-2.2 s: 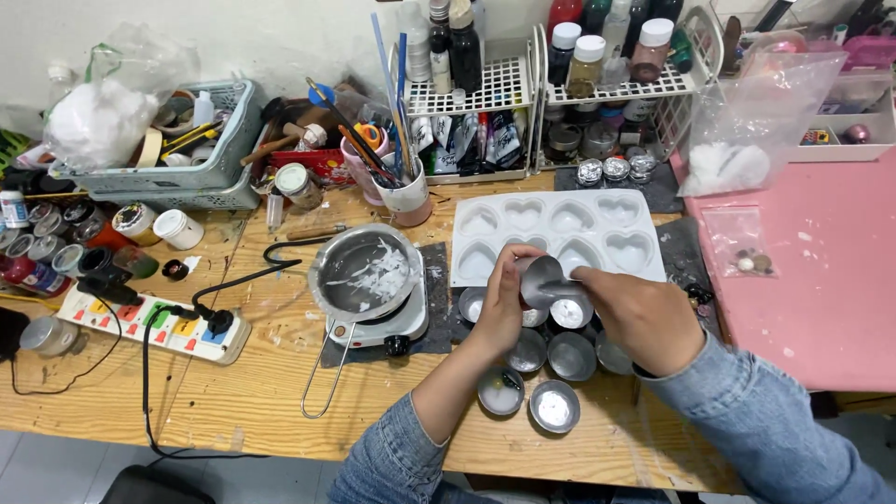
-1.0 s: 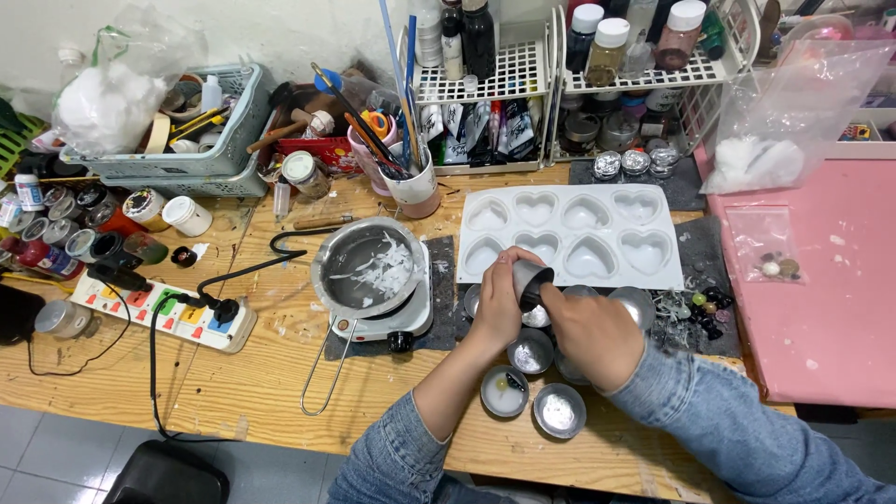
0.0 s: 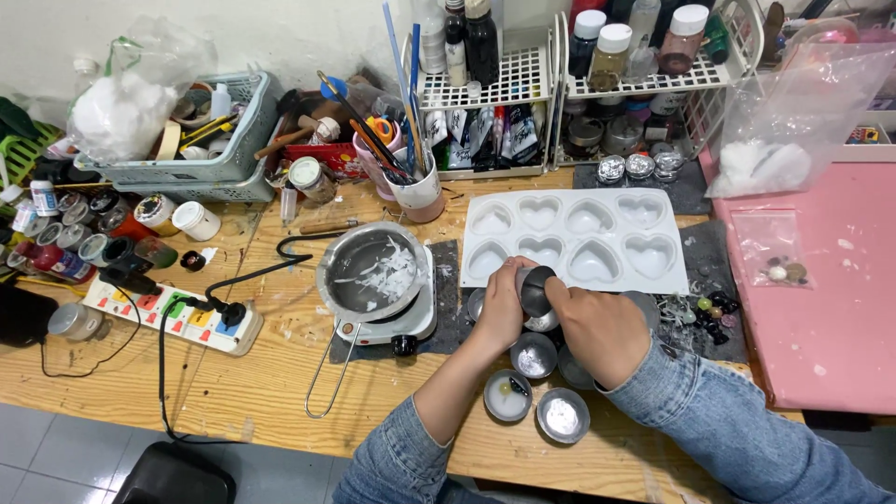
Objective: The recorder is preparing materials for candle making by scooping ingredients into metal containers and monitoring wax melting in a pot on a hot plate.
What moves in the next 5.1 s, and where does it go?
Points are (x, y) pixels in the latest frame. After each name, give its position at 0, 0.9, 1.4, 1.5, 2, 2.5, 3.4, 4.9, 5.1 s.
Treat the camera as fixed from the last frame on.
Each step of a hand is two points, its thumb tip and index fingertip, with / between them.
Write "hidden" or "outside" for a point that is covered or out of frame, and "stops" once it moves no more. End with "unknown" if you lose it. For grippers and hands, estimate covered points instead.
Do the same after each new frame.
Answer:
metal spoon: (538, 288) (537, 300) (538, 296) (549, 282) (541, 296) (535, 299) (541, 290) (554, 294) (557, 289)
left hand: (508, 259)/(539, 277) (519, 274)/(535, 282) (508, 262)/(536, 279) (511, 265)/(537, 277) (508, 260)/(536, 277) (503, 261)/(531, 274) (509, 266)/(535, 282) (532, 268)/(531, 314) (527, 265)/(533, 309)
right hand: (569, 308)/(564, 294) (566, 310)/(567, 305) (568, 306)/(563, 293) (579, 295)/(572, 284) (566, 310)/(562, 303) (565, 312)/(560, 304) (577, 302)/(566, 293) (597, 311)/(585, 294) (601, 313)/(582, 287)

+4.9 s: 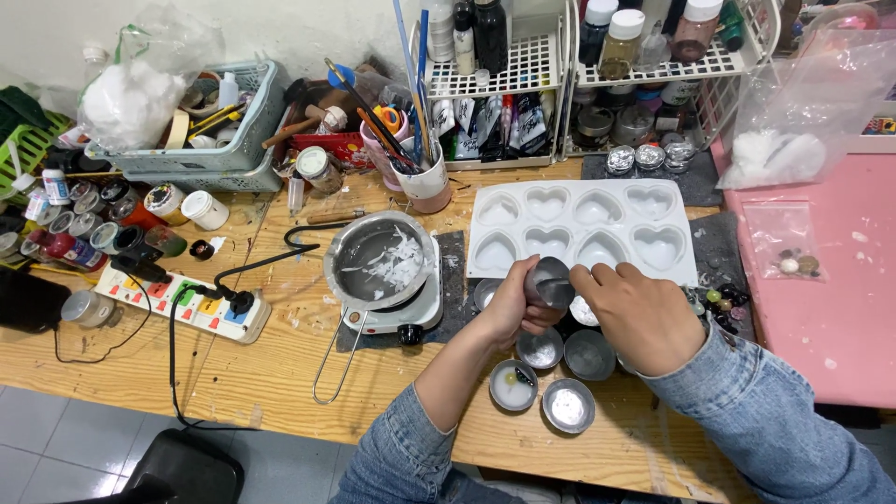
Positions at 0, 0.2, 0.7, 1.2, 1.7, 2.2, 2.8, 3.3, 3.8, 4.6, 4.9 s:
small metal cup: (549, 284) (548, 286) (544, 286) (538, 269) (541, 281) (541, 278) (520, 256) (520, 262) (522, 257) (535, 254) (542, 260)
metal spoon: (557, 281) (561, 277) (550, 287) (551, 269) (540, 281) (552, 276) (465, 209) (398, 228) (400, 230) (547, 235) (549, 256)
left hand: (535, 256)/(534, 302) (530, 253)/(536, 297) (526, 256)/(551, 272) (512, 241)/(542, 263) (521, 250)/(552, 266) (519, 253)/(551, 263) (486, 246)/(521, 274) (490, 235)/(517, 269) (491, 236)/(527, 265) (499, 236)/(551, 258) (505, 238)/(548, 254)
right hand: (601, 299)/(589, 281) (605, 301)/(586, 274) (584, 299)/(580, 290) (601, 281)/(586, 263) (579, 293)/(572, 282) (551, 291)/(562, 291) (468, 206)/(502, 237) (392, 240)/(427, 217) (404, 243)/(418, 218) (573, 243)/(578, 223) (602, 257)/(583, 243)

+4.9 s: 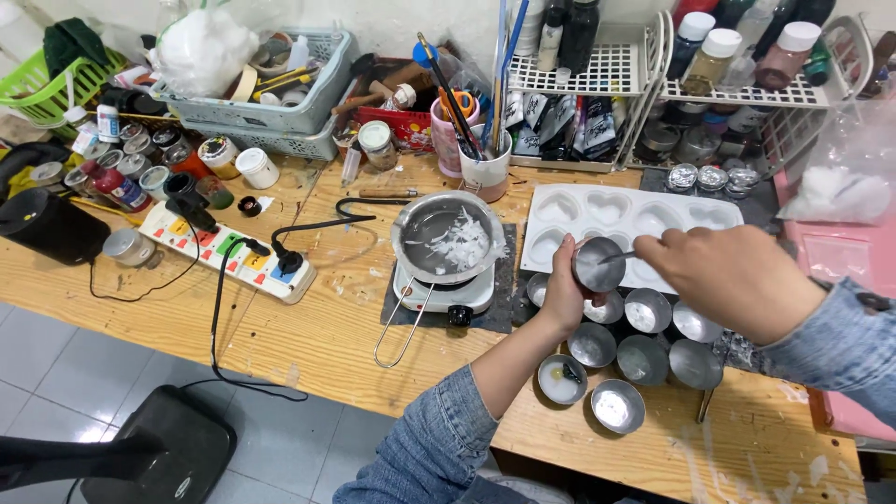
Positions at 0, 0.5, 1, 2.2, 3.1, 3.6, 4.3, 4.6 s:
small metal cup: (599, 263) (603, 274) (612, 277) (571, 251) (606, 265) (604, 282) stops
metal spoon: (619, 256) (607, 265) (618, 271) (577, 248) (622, 263) (608, 280) (614, 289) (618, 289)
left hand: (564, 236)/(605, 258) (572, 246)/(607, 251) (585, 249)/(617, 266) (535, 242)/(584, 250) (569, 234)/(611, 252) (581, 245)/(613, 268) (588, 262)/(613, 266) (593, 258)/(615, 270)
right hand: (675, 265)/(658, 248) (651, 278)/(641, 265) (663, 290)/(661, 281) (580, 246)/(593, 275) (679, 266)/(668, 254) (644, 299)/(643, 290) (627, 300)/(632, 310) (630, 306)/(631, 310)

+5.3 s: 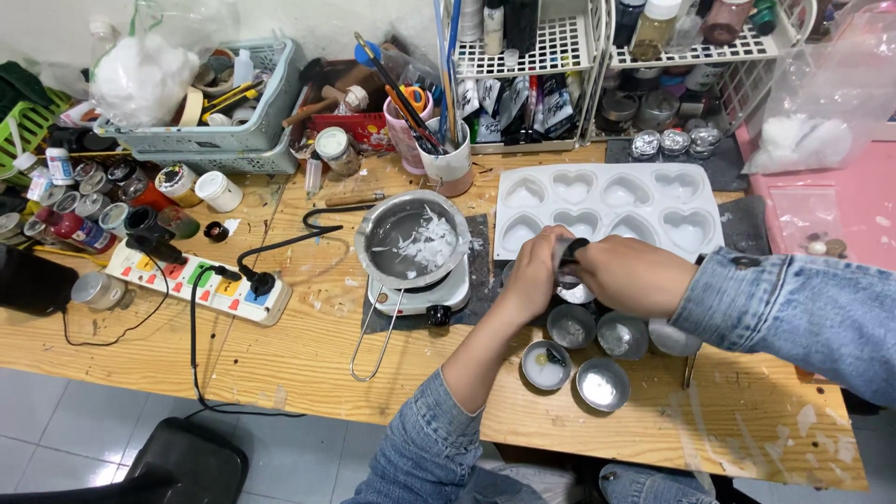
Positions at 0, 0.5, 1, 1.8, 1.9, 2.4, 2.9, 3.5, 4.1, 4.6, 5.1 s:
small metal cup: (567, 260) (554, 244) (564, 238) (574, 262) (572, 260) (565, 262) (539, 242) (553, 250) (566, 247) (573, 264) (570, 268)
metal spoon: (571, 259) (510, 208) (494, 181) (577, 259) (578, 257) (581, 263) (549, 250) (449, 209) (565, 244) (578, 261) (581, 269)
left hand: (552, 240)/(571, 241) (525, 229)/(552, 247) (532, 218)/(573, 237) (542, 234)/(582, 249) (542, 231)/(582, 252) (543, 249)/(575, 239) (498, 238)/(538, 227) (513, 221)/(558, 238) (528, 219)/(574, 231) (546, 230)/(577, 253) (550, 243)/(575, 251)
right hand: (585, 274)/(590, 276) (501, 209)/(536, 244) (502, 187)/(523, 173) (606, 274)/(604, 264) (611, 276)/(602, 263) (578, 275)/(585, 285) (551, 245)/(562, 278) (443, 231)/(457, 196) (616, 251)/(607, 239) (608, 275)/(606, 265) (587, 281)/(596, 281)

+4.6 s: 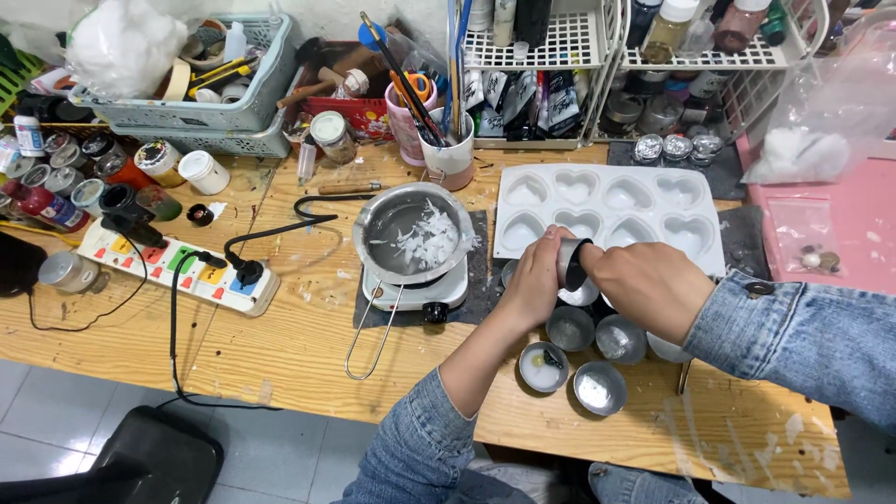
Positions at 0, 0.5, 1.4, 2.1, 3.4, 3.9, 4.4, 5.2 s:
small metal cup: (573, 263) (571, 267) (533, 257) (547, 256) (577, 277) (572, 274) (532, 250) (543, 257)
metal spoon: (578, 260) (580, 268) (546, 268) (445, 209) (583, 277) (585, 270) (546, 260) (462, 213)
left hand: (548, 228)/(576, 252) (553, 241)/(576, 251) (493, 255)/(533, 231) (509, 227)/(550, 227) (553, 239)/(579, 264) (551, 245)/(576, 253) (488, 242)/(531, 232) (502, 231)/(548, 241)
right hand: (607, 276)/(606, 266) (586, 280)/(595, 281) (547, 271)/(562, 302) (441, 226)/(464, 200) (615, 291)/(618, 283) (589, 283)/(591, 285) (553, 260)/(570, 298) (457, 235)/(457, 194)

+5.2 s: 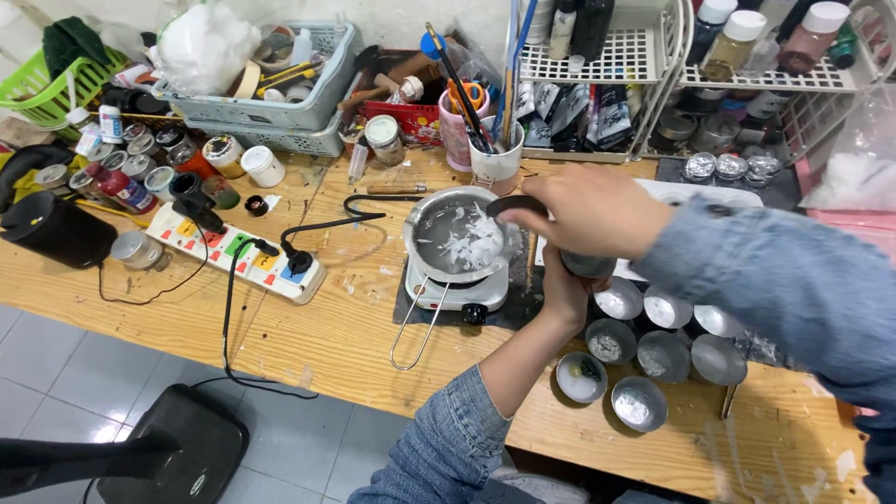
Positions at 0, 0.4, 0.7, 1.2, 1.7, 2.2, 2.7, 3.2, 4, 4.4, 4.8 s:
small metal cup: (588, 260) (614, 256) (618, 259) (617, 265) (606, 268) (606, 257) (608, 272) (613, 276) (625, 296) (620, 290) (571, 257)
metal spoon: (515, 207) (634, 268) (632, 250) (634, 251) (629, 249) (651, 242) (634, 274) (629, 278) (635, 297) (627, 291) (581, 243)
left hand: (548, 232)/(594, 245) (580, 232)/(616, 238) (589, 237)/(623, 237) (585, 247)/(620, 239) (576, 262)/(606, 237) (569, 253)/(598, 225) (569, 245)/(615, 241) (594, 237)/(628, 277) (609, 261)/(633, 285) (603, 261)/(626, 272) (534, 255)/(568, 258)
right hand: (509, 227)/(511, 189) (695, 277)/(664, 255) (684, 266)/(677, 247) (686, 271)/(684, 260) (661, 272)/(670, 264) (682, 260)/(696, 256) (696, 292)/(676, 265) (688, 291)/(664, 264) (664, 313)/(652, 300) (621, 299)/(628, 310) (580, 243)/(597, 286)

